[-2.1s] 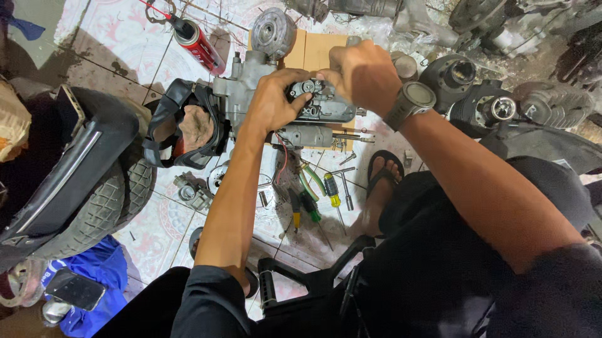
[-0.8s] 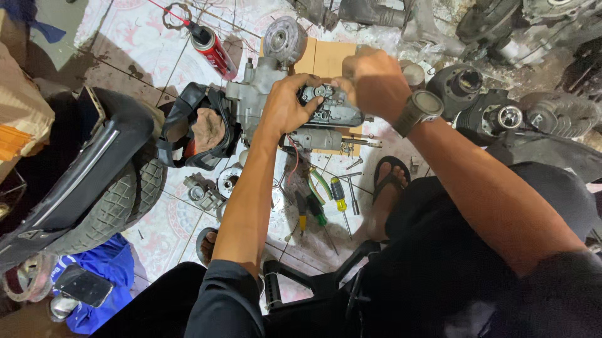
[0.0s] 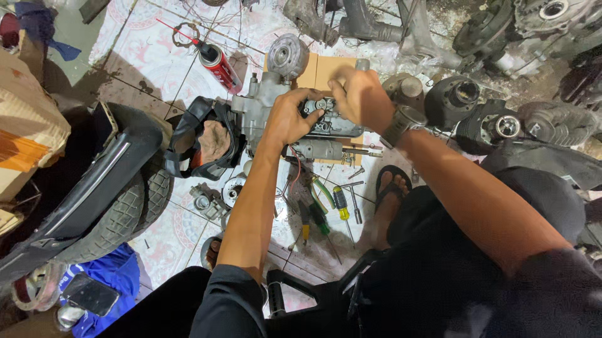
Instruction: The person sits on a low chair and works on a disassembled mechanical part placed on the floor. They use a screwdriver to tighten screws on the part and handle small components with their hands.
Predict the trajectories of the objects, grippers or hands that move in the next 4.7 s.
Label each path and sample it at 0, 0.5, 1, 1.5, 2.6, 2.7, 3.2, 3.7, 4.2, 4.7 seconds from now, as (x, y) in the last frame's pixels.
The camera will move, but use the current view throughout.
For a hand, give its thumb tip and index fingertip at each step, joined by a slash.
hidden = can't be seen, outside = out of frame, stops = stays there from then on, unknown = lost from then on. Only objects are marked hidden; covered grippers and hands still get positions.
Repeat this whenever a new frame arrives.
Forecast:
right hand: (330, 86)/(334, 88) (336, 98)/(352, 98) (338, 109)/(329, 101) (329, 95)/(341, 99) (332, 97)/(346, 104) (334, 96)/(339, 96) (355, 104)/(347, 105) (336, 109)/(340, 100) (330, 90)/(349, 96) (335, 96)/(339, 85)

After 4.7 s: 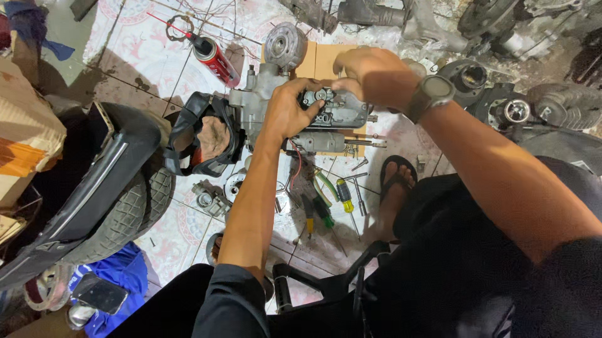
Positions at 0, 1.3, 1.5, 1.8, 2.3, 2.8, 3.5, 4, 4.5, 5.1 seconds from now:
small metal engine component: (309, 98) (309, 98) (310, 97) (309, 95) (293, 107) (292, 106) (293, 104) (292, 102) (294, 103) (269, 115)
left hand: (321, 103)/(317, 89) (321, 102)/(317, 90) (321, 102)/(317, 89) (318, 105)/(319, 83) (307, 111)/(304, 94) (305, 112)/(304, 97) (304, 109)/(302, 96) (305, 101)/(305, 95) (303, 99)/(304, 93) (276, 110)/(282, 104)
right hand: (334, 86)/(337, 74) (334, 81)/(362, 101) (333, 82)/(357, 99) (339, 82)/(351, 88) (315, 94)/(319, 96) (311, 91)/(318, 94) (310, 96)/(323, 87) (310, 85)/(331, 97) (323, 102)/(325, 95) (301, 88)/(313, 90)

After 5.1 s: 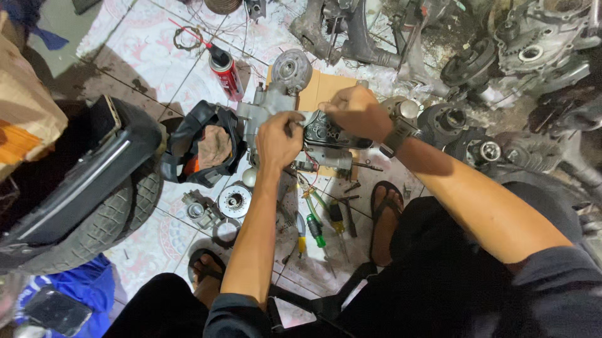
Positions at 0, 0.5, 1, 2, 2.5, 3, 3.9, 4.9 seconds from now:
left hand: (296, 125)/(303, 121) (290, 124)/(295, 126) (291, 125)/(295, 126) (292, 125)/(296, 127) (293, 125)/(297, 127) (285, 125)/(287, 128) stops
right hand: (320, 108)/(329, 111) (328, 124)/(328, 116) (336, 115)/(336, 114) (328, 115)/(329, 114) (332, 118)/(336, 115) (330, 118)/(335, 107) (342, 134)/(335, 128) (302, 115)/(303, 106)

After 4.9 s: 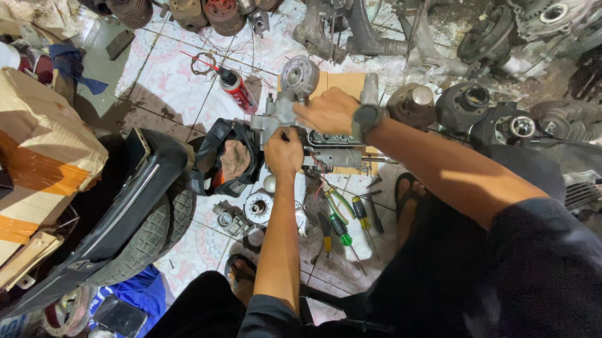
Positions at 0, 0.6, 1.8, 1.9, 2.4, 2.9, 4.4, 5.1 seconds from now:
right hand: (301, 120)/(302, 112) (323, 95)/(324, 94) (333, 140)/(325, 121) (337, 148)/(325, 136) (321, 146)/(329, 135) (311, 105)/(301, 91) (333, 123)/(343, 117) (329, 124)/(345, 127)

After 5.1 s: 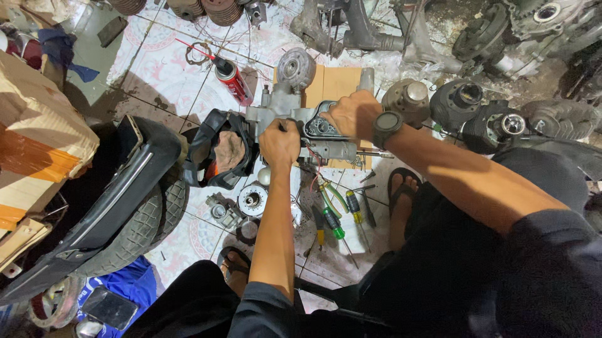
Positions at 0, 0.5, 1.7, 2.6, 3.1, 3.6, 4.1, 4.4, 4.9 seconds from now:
right hand: (324, 117)/(340, 120) (324, 118)/(340, 123) (323, 115)/(335, 124) (353, 104)/(354, 102) (348, 104)/(351, 102) (354, 99)/(358, 103) (353, 104)/(356, 105) (354, 104)/(356, 107) (342, 113)/(347, 110)

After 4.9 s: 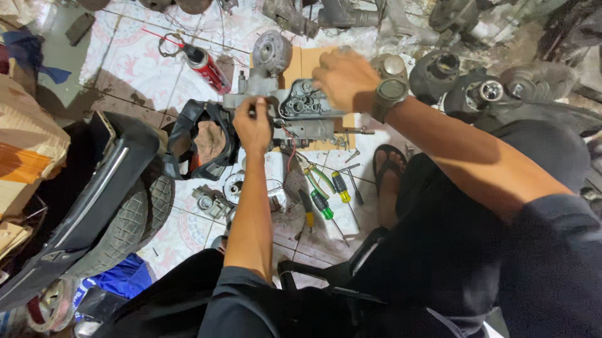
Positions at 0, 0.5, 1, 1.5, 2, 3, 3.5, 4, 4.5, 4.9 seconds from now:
small metal engine component: (253, 112) (242, 130) (261, 166) (277, 167) (280, 171) (293, 167) (305, 168) (298, 169) stops
left hand: (260, 100)/(263, 100) (243, 119)/(244, 118) (262, 157)/(263, 159) (280, 159)/(279, 163) (282, 164)/(281, 167) (296, 162)/(295, 164) (305, 167)/(307, 166) (303, 168)/(303, 167) (302, 167)/(302, 164) (301, 172)/(300, 171)
right hand: (314, 89)/(319, 86) (331, 177)/(340, 178) (318, 166)/(323, 168) (329, 145)/(329, 134) (325, 142)/(324, 133) (329, 152)/(329, 151) (313, 157)/(319, 148) (334, 145)/(336, 135) (329, 145)/(332, 136) (321, 163)/(325, 156)

